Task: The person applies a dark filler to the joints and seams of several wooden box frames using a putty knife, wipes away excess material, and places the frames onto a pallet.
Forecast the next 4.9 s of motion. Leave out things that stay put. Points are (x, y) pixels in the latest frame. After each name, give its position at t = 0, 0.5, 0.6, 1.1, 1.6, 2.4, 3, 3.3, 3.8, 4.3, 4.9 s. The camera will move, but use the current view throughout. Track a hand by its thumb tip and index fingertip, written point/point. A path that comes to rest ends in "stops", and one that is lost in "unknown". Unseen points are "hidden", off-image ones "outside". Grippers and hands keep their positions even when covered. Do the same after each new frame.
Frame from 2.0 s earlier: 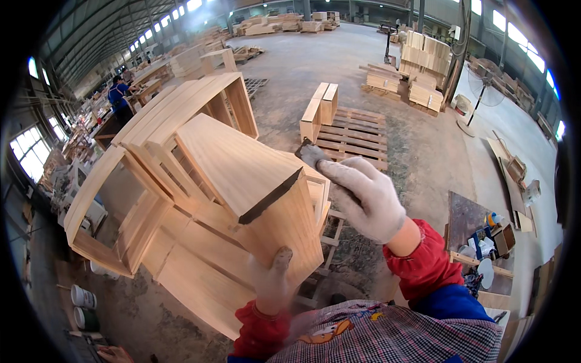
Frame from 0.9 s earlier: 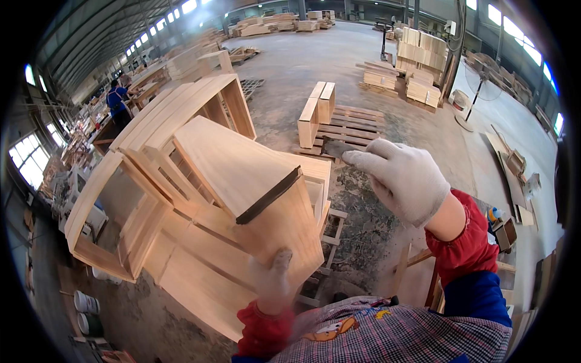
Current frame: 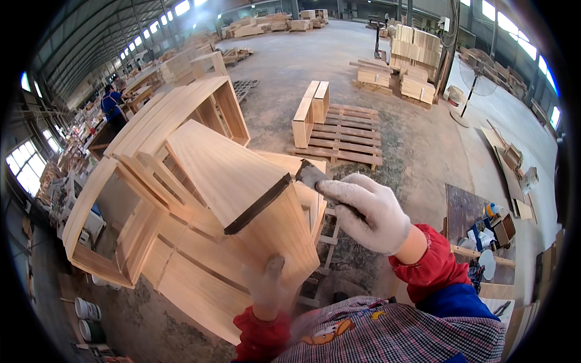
wooden box frame: (245, 201) (244, 200) (244, 200) (244, 201) (245, 194) (252, 191) (250, 193) (255, 194) (256, 177) (250, 180) (243, 171)
putty knife: (321, 184) (313, 189) (316, 185) (326, 171) (279, 210) (284, 230) (328, 166) (353, 192) (352, 229) (347, 238) (319, 270)
left hand: (276, 252)/(263, 242) (281, 258)/(269, 250) (280, 258)/(272, 251) (281, 259)/(268, 249) (283, 256)/(276, 241) (283, 247)/(281, 238) (284, 249)/(273, 235) (283, 240)/(276, 230) (229, 188)/(212, 164) (286, 241)/(276, 222) (257, 214)/(246, 190)
right hand: (346, 210)/(321, 185) (355, 222)/(323, 193) (358, 217)/(326, 188) (365, 203)/(333, 178) (323, 242)/(286, 218) (335, 248)/(292, 228) (368, 185)/(341, 161) (373, 209)/(347, 181) (342, 227)/(341, 194) (364, 257)/(351, 228) (337, 295)/(318, 267)

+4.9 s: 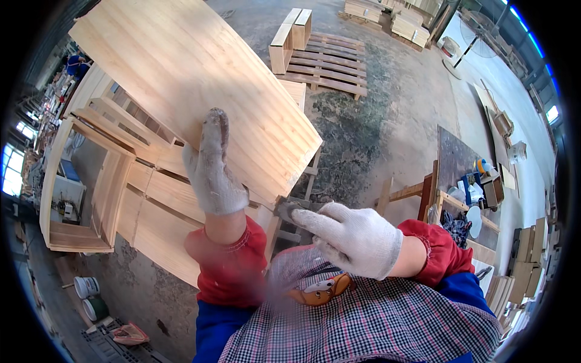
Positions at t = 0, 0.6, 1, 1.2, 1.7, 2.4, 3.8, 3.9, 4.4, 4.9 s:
putty knife: (300, 213) (303, 217) (311, 214) (312, 209) (305, 214) (323, 196) (329, 181) (319, 190) (320, 166) (316, 180)
left hand: (220, 143)/(204, 113) (224, 145)/(212, 114) (211, 147)/(199, 119) (222, 147)/(210, 115) (219, 148)/(206, 118) (214, 151)/(204, 122) (210, 152)/(194, 122) (205, 151)/(192, 124) (194, 156)/(186, 129) (174, 154)/(172, 130)
right hand: (323, 245)/(299, 210) (325, 247)/(303, 213) (328, 236)/(305, 205) (328, 226)/(306, 197) (338, 231)/(306, 208) (347, 213)/(322, 186) (340, 194)/(326, 173) (338, 205)/(318, 184) (359, 176)/(325, 161) (330, 196)/(313, 169)

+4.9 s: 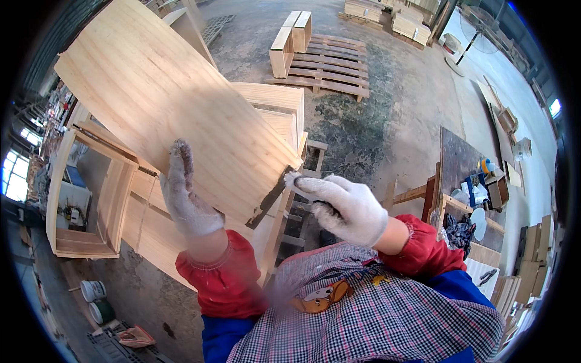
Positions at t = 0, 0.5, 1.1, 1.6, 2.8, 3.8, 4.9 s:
wooden box frame: (180, 109) (181, 107) (180, 106) (179, 108) (177, 112) (155, 186) (138, 201)
putty knife: (306, 191) (318, 179) (320, 175) (311, 202) (313, 178) (307, 174) (325, 162)
left hand: (168, 169)/(167, 145) (171, 169)/(173, 146) (175, 171)/(167, 146) (173, 168)/(170, 144) (172, 175)/(171, 152) (175, 255)/(173, 243) (175, 284)/(176, 260)
right hand: (321, 206)/(302, 180) (332, 194)/(316, 170) (330, 189)/(317, 168) (328, 214)/(306, 195) (353, 183)/(318, 172) (327, 183)/(300, 175) (319, 153)/(311, 141)

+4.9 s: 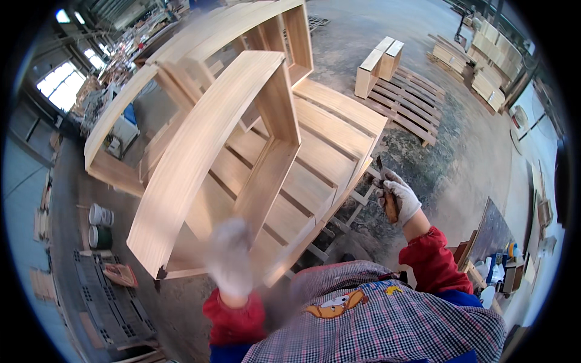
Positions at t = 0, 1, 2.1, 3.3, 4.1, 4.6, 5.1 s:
wooden box frame: (222, 159) (339, 148) (319, 87) (323, 87) (322, 88) (319, 88) (311, 90)
putty knife: (388, 192) hidden (366, 220) (355, 222) (360, 212) (370, 211) (345, 214)
left hand: (227, 250)/(233, 228) (279, 91)/(292, 82) (309, 118)/(313, 108) (311, 110)/(317, 105) (305, 112)/(312, 104) (304, 118)/(308, 107) (284, 113)/(290, 103)
right hand: (386, 183)/(381, 169) (415, 204)/(410, 190) (381, 242)/(374, 212) (362, 244)/(356, 216) (367, 234)/(361, 207) (372, 231)/(371, 207) (370, 236)/(352, 209)

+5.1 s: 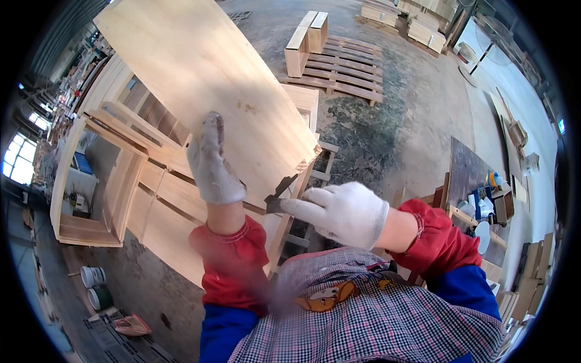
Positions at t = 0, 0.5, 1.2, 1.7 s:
putty knife: (285, 207) (332, 177) (317, 190) (321, 181)
left hand: (192, 126)/(200, 112) (199, 133)/(205, 118) (207, 142)/(200, 122) (201, 142)/(196, 121)
right hand: (321, 221)/(289, 201) (357, 197)/(331, 172) (329, 209)/(315, 182) (327, 197)/(318, 174)

